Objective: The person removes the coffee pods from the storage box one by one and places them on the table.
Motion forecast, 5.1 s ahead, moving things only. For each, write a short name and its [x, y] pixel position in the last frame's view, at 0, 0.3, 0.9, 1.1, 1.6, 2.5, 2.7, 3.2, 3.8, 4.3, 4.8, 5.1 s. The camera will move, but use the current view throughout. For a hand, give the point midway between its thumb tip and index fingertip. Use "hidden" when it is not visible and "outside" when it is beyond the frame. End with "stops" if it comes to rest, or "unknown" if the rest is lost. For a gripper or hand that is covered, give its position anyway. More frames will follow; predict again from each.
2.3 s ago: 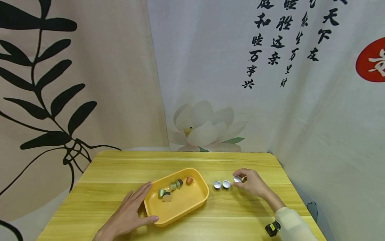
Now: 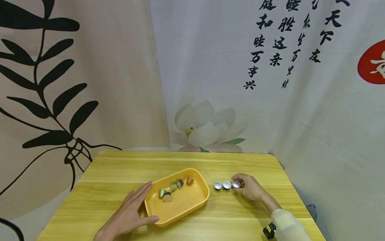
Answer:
right hand: [228, 185] [228, 185] [229, 179] [229, 177] [224, 172] [201, 172] [194, 173] [177, 181] [167, 189] [164, 197] [163, 200] [164, 202]

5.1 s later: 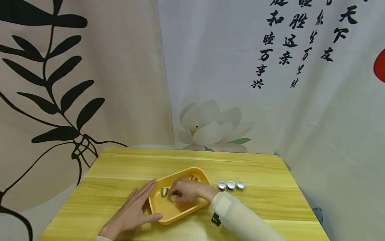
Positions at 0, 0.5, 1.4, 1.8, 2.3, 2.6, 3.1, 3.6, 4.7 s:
dark coffee pod with silver top: [175, 197] [175, 199] [179, 189] [180, 188] [182, 188] [182, 186] [183, 184] [189, 180] [216, 176]
right hand: [168, 200] [170, 199] [173, 191] [174, 191] [176, 190] [176, 189] [178, 187] [182, 183] [210, 177]

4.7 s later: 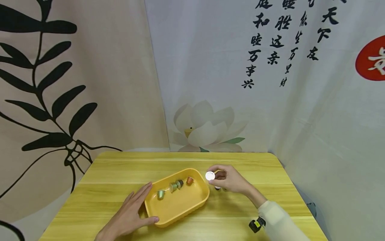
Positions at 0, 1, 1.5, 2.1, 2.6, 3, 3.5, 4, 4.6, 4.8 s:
dark coffee pod with silver top: [211, 176] [242, 177] [246, 179] [246, 182] stops
right hand: [204, 178] [236, 178] [240, 179] [239, 183] [240, 184] [239, 184] [239, 185] [240, 185] [239, 183] [239, 182]

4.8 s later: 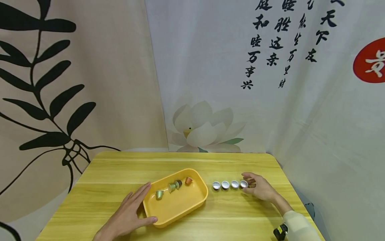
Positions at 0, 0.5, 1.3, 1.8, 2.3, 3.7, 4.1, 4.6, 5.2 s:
right hand: [238, 182] [237, 179] [227, 171] [215, 171] [200, 172] [163, 185] [157, 190] [155, 194] [152, 198]

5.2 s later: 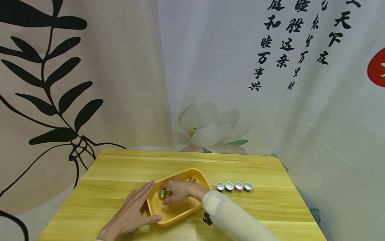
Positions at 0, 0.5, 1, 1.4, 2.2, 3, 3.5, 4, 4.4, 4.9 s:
green coffee pod with silver top: [163, 194] [165, 197] [168, 198] [168, 200] [173, 193] [180, 188] [188, 185] [198, 183] [211, 183] [222, 187]
right hand: [157, 197] [159, 202] [163, 203] [164, 204] [166, 195] [173, 191] [181, 187] [191, 185] [203, 185] [215, 188]

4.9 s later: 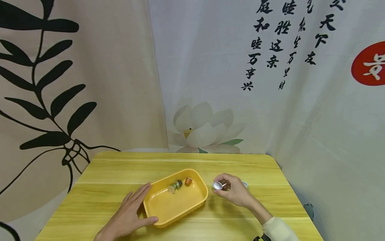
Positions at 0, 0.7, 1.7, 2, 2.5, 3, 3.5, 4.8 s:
green coffee pod with silver top: [218, 186] [220, 191] [220, 196] stops
right hand: [210, 188] [213, 192] [214, 198] [213, 197] [212, 197] [212, 198] [212, 197] [217, 193]

